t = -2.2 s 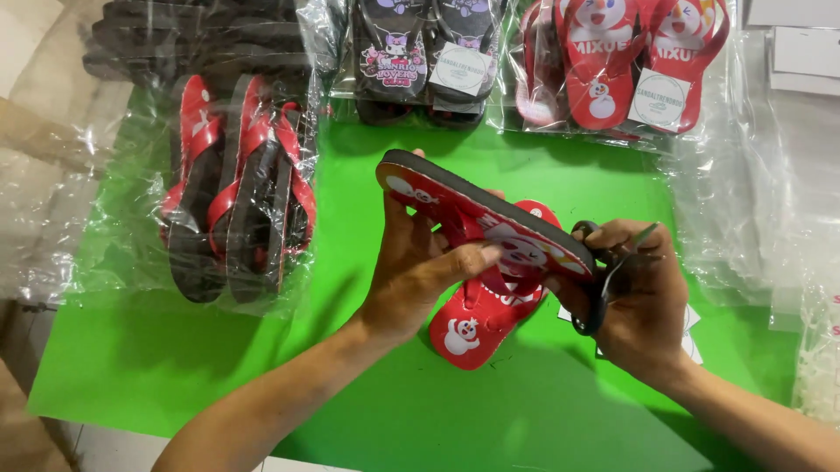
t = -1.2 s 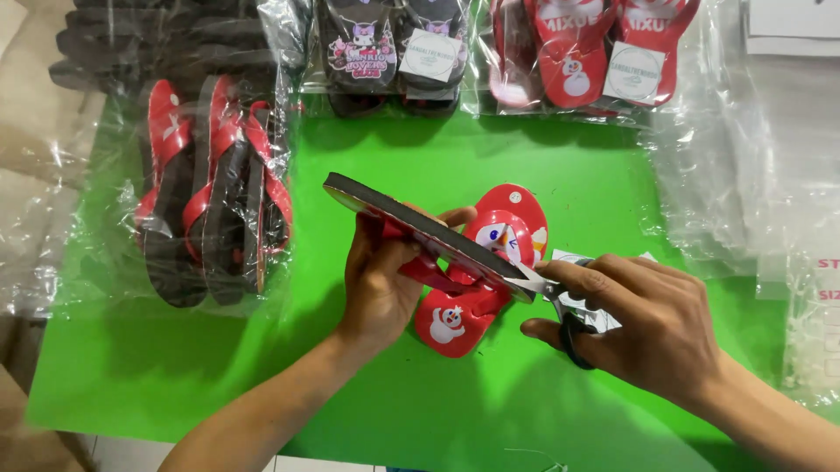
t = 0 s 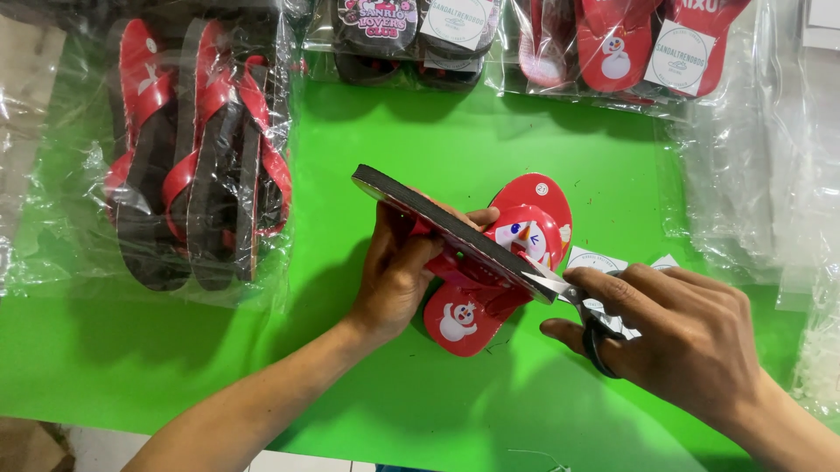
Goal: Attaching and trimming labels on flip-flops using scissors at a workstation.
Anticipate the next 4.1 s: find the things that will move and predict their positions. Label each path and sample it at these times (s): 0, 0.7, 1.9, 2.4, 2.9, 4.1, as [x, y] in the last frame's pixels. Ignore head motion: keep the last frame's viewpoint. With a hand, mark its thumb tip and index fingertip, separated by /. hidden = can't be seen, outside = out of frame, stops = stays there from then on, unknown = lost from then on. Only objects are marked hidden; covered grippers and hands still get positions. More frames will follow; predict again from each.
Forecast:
red snowman-print flip-flop: [455, 237] [456, 240] [460, 245] [463, 248] [464, 249] [466, 254]
left hand: [446, 229]/[442, 219] [446, 235]/[442, 225] [449, 241]/[446, 225] [452, 242]/[452, 226] stops
right hand: [545, 330]/[573, 283] [547, 341]/[576, 287] [555, 332]/[590, 304] [552, 347]/[584, 301] [551, 349]/[582, 301] [557, 339]/[579, 302]

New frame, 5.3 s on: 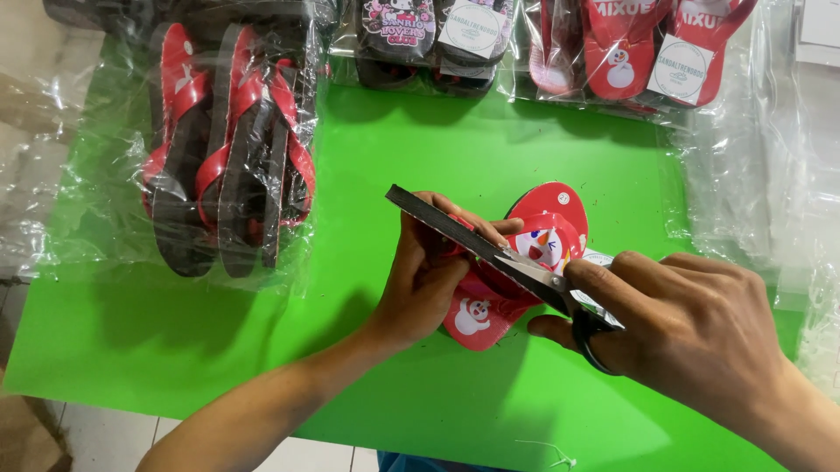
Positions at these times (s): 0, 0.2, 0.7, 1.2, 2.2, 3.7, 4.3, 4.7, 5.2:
red snowman-print flip-flop: [480, 252] [479, 252] [480, 253] [480, 254] [478, 267] [481, 291] [483, 288] [492, 294] [489, 297]
black-handled scissors: [570, 296] [567, 295] [567, 295] [569, 295] [551, 282] [591, 325] [597, 323] [603, 326] [596, 331]
left hand: [474, 242]/[461, 229] [476, 242]/[465, 229] [477, 243]/[466, 229] [479, 251]/[465, 230] [512, 309]/[495, 250] [506, 336]/[473, 249] [505, 331]/[472, 243] [500, 329]/[482, 255] [488, 324]/[481, 252]
right hand: [541, 338]/[569, 282] [538, 331]/[568, 286] [533, 339]/[564, 282] [538, 320]/[569, 284] [501, 340]/[543, 249] [530, 373]/[585, 298] [541, 357]/[598, 299] [547, 383]/[593, 297] [538, 384]/[594, 307]

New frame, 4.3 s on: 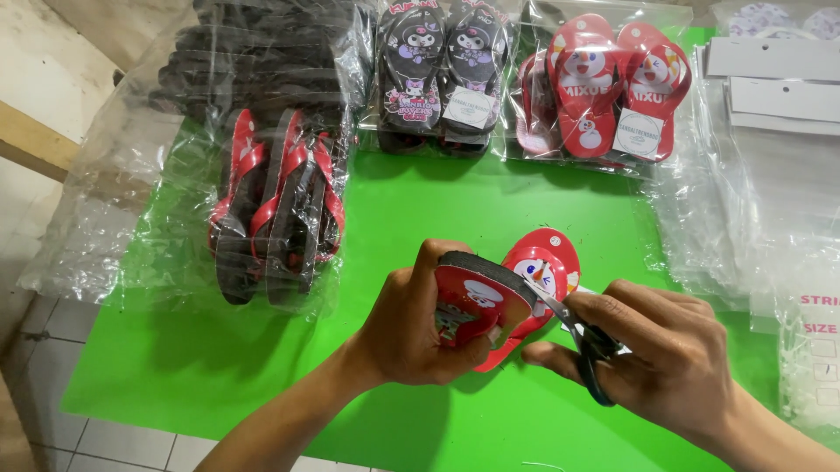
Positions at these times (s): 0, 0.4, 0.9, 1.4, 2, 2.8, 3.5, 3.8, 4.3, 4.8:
left hand: [497, 334]/[468, 262] [494, 333]/[475, 270] [484, 330]/[475, 269] [483, 330]/[474, 270] [470, 325]/[474, 272] [476, 323]/[479, 271] [472, 318]/[481, 270] [473, 320]/[481, 274] stops
right hand: [530, 359]/[572, 306] [537, 383]/[569, 305] [529, 383]/[569, 312] [536, 359]/[581, 317] [538, 368]/[577, 319] [546, 358]/[585, 322] [547, 375]/[575, 320] [550, 366]/[585, 321] [551, 387]/[574, 320] [546, 361]/[580, 323]

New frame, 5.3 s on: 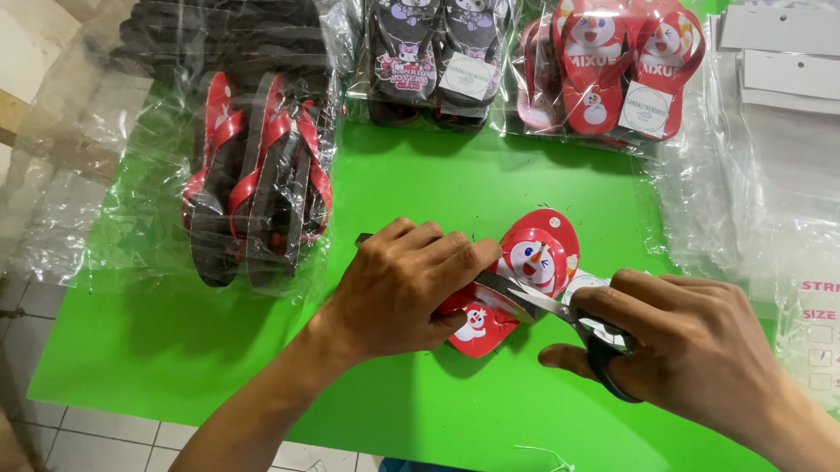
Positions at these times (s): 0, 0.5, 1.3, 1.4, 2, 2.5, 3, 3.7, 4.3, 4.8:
red snowman-print flip-flop: [470, 288] [468, 288] [452, 279] [449, 277] [439, 269] [434, 267] [434, 269] [453, 273] [449, 213] [436, 227]
black-handled scissors: [577, 321] [580, 320] [575, 321] [573, 320] [576, 312] [575, 319] [571, 313] [565, 277] [611, 237] [571, 294]
left hand: [465, 293]/[494, 250] [465, 291]/[496, 252] [464, 276]/[499, 254] [461, 268]/[499, 255] [465, 256]/[499, 243] [453, 257]/[486, 252] [449, 260]/[487, 256] [473, 276]/[484, 244] [513, 296]/[480, 304] [495, 293]/[500, 280]
right hand: [545, 358]/[579, 317] [550, 361]/[579, 310] [548, 365]/[578, 318] [546, 360]/[581, 323] [555, 354]/[579, 313] [558, 351]/[584, 321] [553, 357]/[575, 318] [532, 303]/[530, 265] [556, 267]/[560, 244] [528, 328]/[562, 277]

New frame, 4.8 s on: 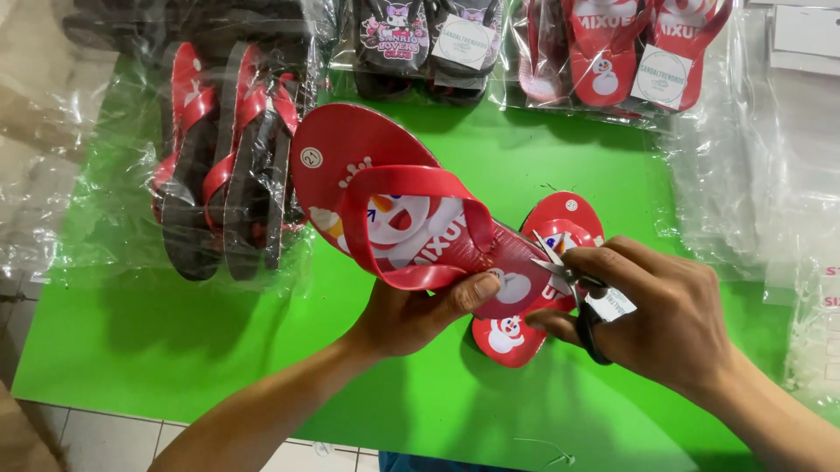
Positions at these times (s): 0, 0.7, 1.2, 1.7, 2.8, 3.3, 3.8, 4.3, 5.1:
red snowman-print flip-flop: [428, 216] [424, 212] [450, 196] [505, 181] [543, 208] [506, 182] [510, 201] [515, 226] [524, 233]
left hand: [492, 288]/[498, 273] [492, 294]/[495, 289] [487, 279]/[480, 282] [482, 266]/[473, 250] [485, 270]/[485, 253] [468, 256]/[454, 247] [471, 263]/[478, 241] [473, 275]/[482, 257] [477, 282]/[486, 262]
right hand: [528, 322]/[565, 268] [537, 315]/[585, 286] [557, 310]/[578, 270] [582, 302]/[582, 255] [556, 349]/[562, 279] [562, 329]/[578, 261] [569, 312]/[584, 268] [583, 297]/[572, 254] [553, 329]/[563, 286]

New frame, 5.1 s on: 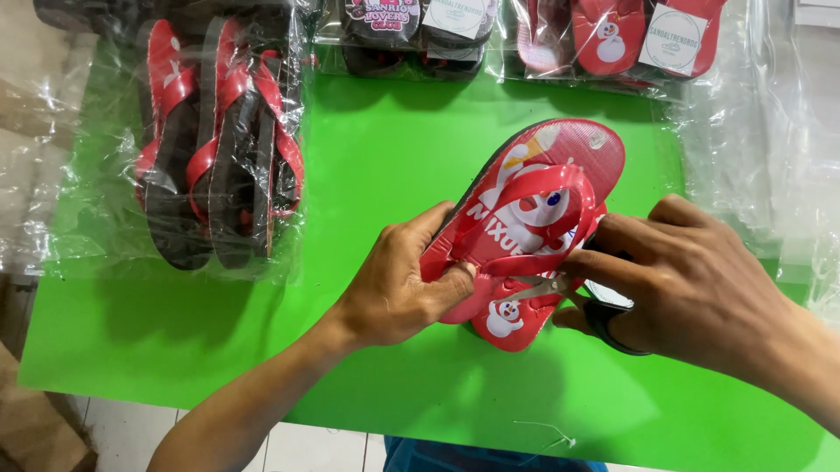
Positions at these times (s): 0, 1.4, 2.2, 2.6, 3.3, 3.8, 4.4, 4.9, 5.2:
red snowman-print flip-flop: [522, 216] [506, 197] [507, 201] [506, 206] [518, 201] [502, 197] [505, 208] [509, 197] [497, 196]
black-handled scissors: [572, 286] [562, 271] [563, 268] [559, 274] [569, 280] [563, 266] [559, 279] [563, 275] [555, 270]
left hand: [473, 269]/[483, 248] [464, 256]/[466, 230] [463, 252]/[477, 225] [456, 262]/[454, 249] [466, 258]/[485, 210] [460, 243]/[471, 198] [459, 260]/[469, 214] [456, 255]/[469, 200] [452, 261]/[460, 204]
right hand: [553, 316]/[565, 271] [563, 300]/[543, 246] [557, 296]/[541, 246] [546, 294]/[542, 249] [556, 319]/[539, 260] [560, 313]/[532, 253] [550, 313]/[535, 258] [560, 318]/[539, 261] [571, 286]/[537, 243]

